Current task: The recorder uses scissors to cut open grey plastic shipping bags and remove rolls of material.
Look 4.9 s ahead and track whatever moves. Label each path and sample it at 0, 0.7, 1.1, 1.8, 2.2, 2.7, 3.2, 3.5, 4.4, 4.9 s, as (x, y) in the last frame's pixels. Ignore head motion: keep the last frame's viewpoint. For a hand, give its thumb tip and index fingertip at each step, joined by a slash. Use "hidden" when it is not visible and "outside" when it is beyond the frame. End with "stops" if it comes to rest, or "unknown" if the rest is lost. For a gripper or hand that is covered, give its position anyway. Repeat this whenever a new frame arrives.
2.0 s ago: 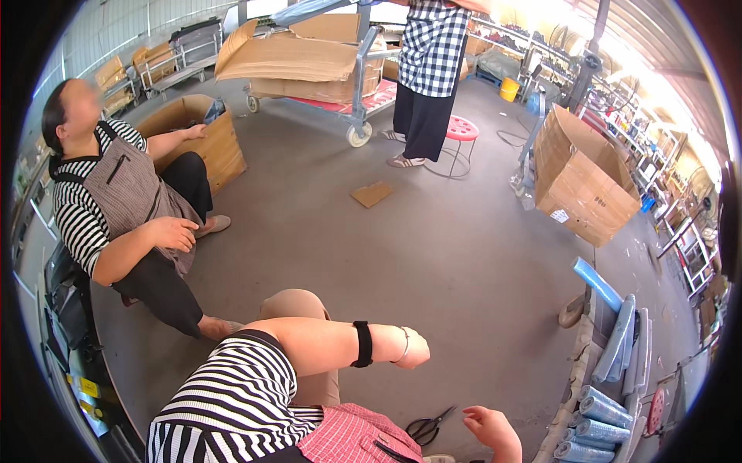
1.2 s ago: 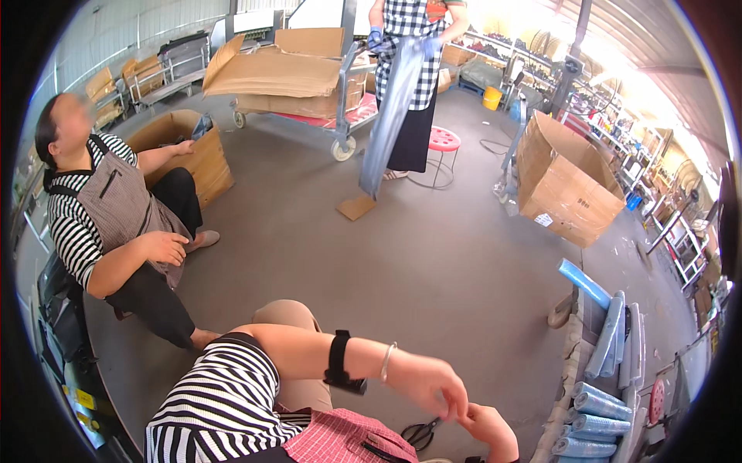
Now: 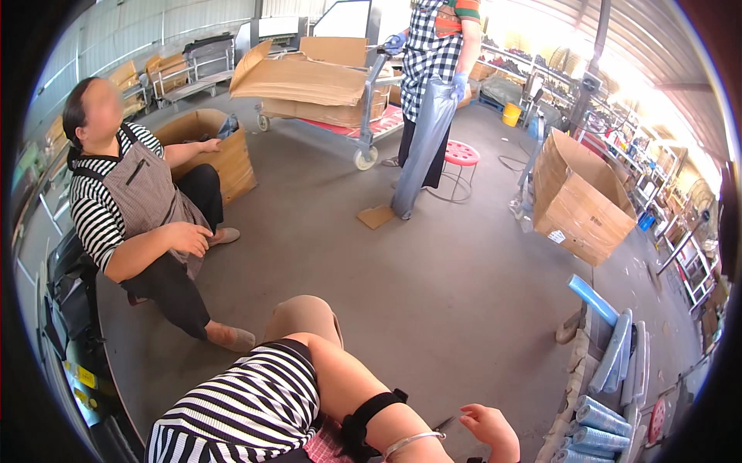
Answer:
black scissors: (443, 425) (443, 425) (443, 425) (427, 425) (427, 423) (427, 423) (428, 422) (428, 422) (434, 377) (430, 367)
long grey plastic shipping bag with label: (425, 145) (425, 145) (425, 145) (395, 260) (396, 261) (396, 261) (397, 261) (398, 262) (401, 336) (404, 330)
right hand: (462, 419)/(464, 411) (465, 423)/(466, 415) (464, 427)/(462, 426) (414, 451)/(416, 455) (415, 451)/(418, 458) (413, 452)/(418, 457) (413, 451)/(418, 456) (413, 450)/(416, 456) (417, 407)/(424, 410) (413, 403)/(424, 405)

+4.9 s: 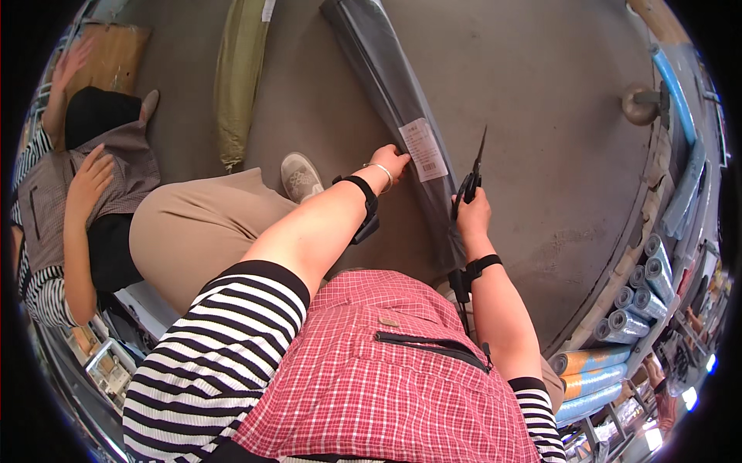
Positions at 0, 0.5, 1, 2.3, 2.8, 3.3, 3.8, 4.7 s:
black scissors: (474, 177) (485, 190) (467, 197) (481, 264) (450, 271) (437, 262) (442, 223) (484, 182)
long grey plastic shipping bag with label: (408, 124) (407, 116) (434, 115) (436, 110) (427, 116) (429, 118) (428, 118) (438, 115)
left hand: (409, 156)/(402, 160) (406, 151)/(404, 154) (407, 129)/(403, 134) (421, 229)/(418, 226) (413, 232)/(407, 238) (415, 233)/(406, 240) (415, 238)/(404, 244) (409, 221)/(392, 225)
right hand: (455, 195)/(470, 196) (465, 194)/(477, 196) (444, 199)/(450, 204) (474, 270)/(470, 279) (455, 278)/(446, 296) (444, 264)/(429, 288) (455, 219)/(431, 240) (472, 183)/(476, 198)

